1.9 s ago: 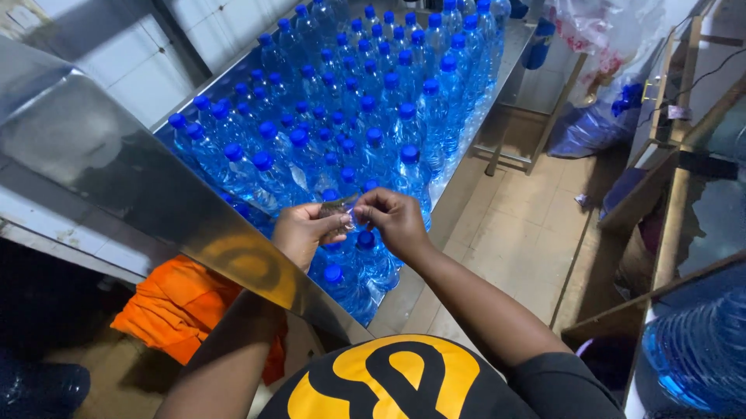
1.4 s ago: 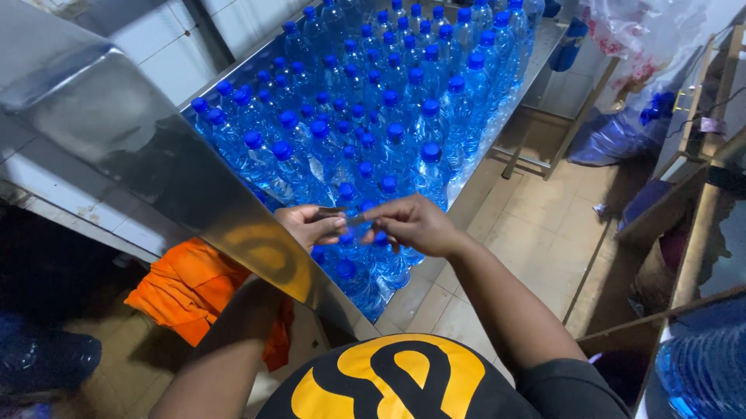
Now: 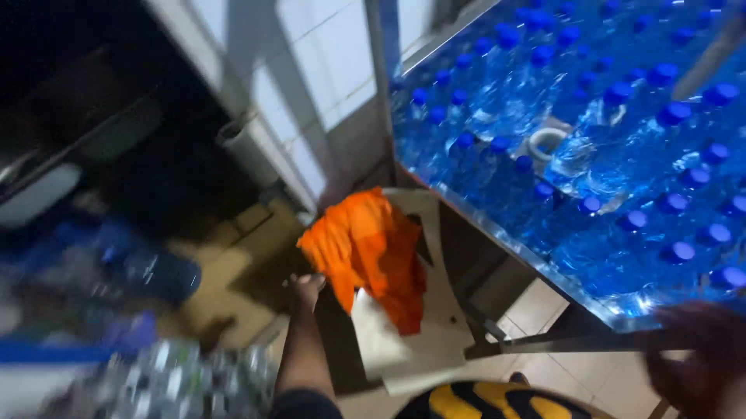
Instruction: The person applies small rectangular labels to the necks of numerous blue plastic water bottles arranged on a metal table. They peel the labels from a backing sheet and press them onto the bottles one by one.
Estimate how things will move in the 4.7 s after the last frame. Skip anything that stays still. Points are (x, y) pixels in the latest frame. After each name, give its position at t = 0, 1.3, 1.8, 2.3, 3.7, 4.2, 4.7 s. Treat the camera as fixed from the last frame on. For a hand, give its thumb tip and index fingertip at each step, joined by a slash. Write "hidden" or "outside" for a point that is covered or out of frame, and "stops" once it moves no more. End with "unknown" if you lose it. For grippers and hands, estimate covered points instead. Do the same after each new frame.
stack of small clear labels: hidden hidden (388, 175) (391, 126) (328, 17) (338, 95) (355, 118)
white plastic chair: (408, 320) (315, 361) (227, 296) hidden hidden hidden hidden
orange cloth: (367, 254) (262, 373) (243, 308) hidden hidden hidden hidden
left hand: (324, 269)/(292, 269) (276, 318)/(286, 297) (396, 170)/(395, 171) (406, 124)/(406, 123) (335, 15)/(337, 21) (351, 92)/(354, 94) (362, 112)/(371, 119)
right hand: (643, 334)/(656, 316) (394, 254)/(386, 245) (401, 163)/(399, 157) (412, 121)/(401, 112) (411, 62)/(420, 50) (340, 88)/(346, 71) (360, 109)/(361, 100)

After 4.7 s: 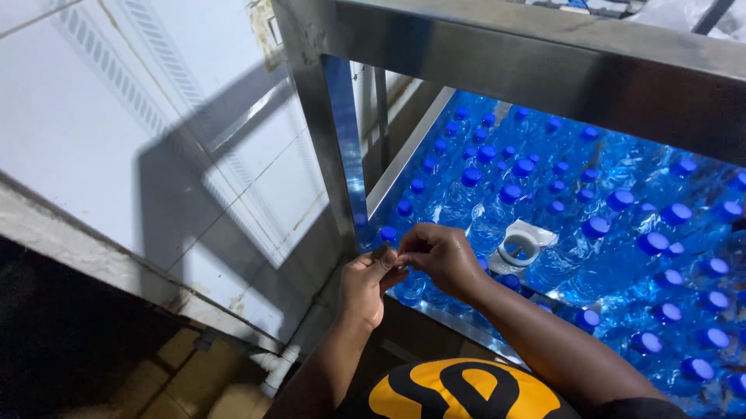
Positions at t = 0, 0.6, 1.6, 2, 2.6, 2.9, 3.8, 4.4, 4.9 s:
stack of small clear labels: (382, 255) (379, 262) (372, 242) (373, 233) (373, 236) (368, 238) (367, 246) stops
left hand: (393, 253)/(396, 250) (389, 255)/(394, 255) (372, 239)/(381, 239) (379, 238)/(384, 235) (381, 240)/(384, 238) (376, 240)/(379, 240) (372, 248)/(376, 247) (365, 246)/(374, 246) (372, 248)/(380, 248)
right hand: (396, 258)/(397, 250) (399, 238)/(385, 240) (401, 192)/(410, 166) (388, 234)/(380, 231) (414, 207)/(410, 200) (401, 201)/(401, 197) (385, 239)/(383, 232) (387, 228)/(385, 220) (379, 255)/(378, 235)

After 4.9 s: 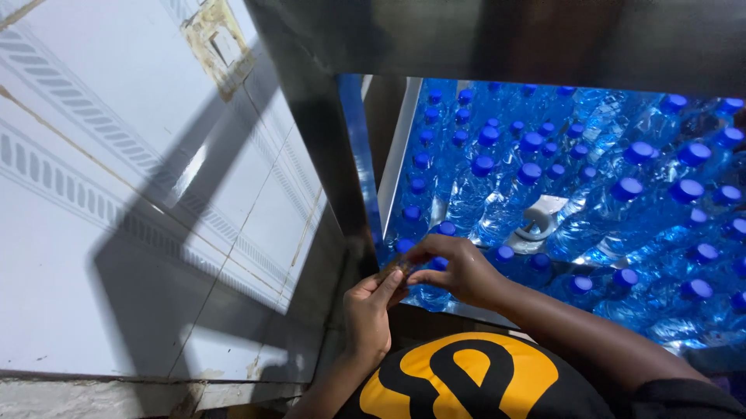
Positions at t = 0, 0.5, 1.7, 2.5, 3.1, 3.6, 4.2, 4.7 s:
stack of small clear labels: (394, 269) (405, 273) (415, 270) (402, 270) (417, 277) (454, 246) (443, 229) (438, 231)
single clear label: hidden (420, 274) (431, 267) (440, 257) hidden hidden hidden hidden
single clear label: hidden hidden hidden hidden hidden (482, 243) (480, 252) (465, 252)
left hand: (397, 272)/(403, 268) (416, 270)/(419, 267) (427, 273)/(428, 266) (414, 269)/(415, 265) (433, 280)/(431, 271) (469, 249)/(470, 243) (451, 230)/(452, 232) (447, 226)/(448, 221)
right hand: (410, 278)/(402, 257) (431, 276)/(424, 275) (434, 274)/(430, 263) (445, 261)/(438, 255) (441, 297)/(439, 273) (483, 252)/(485, 241) (495, 263)/(484, 261) (469, 260)/(462, 252)

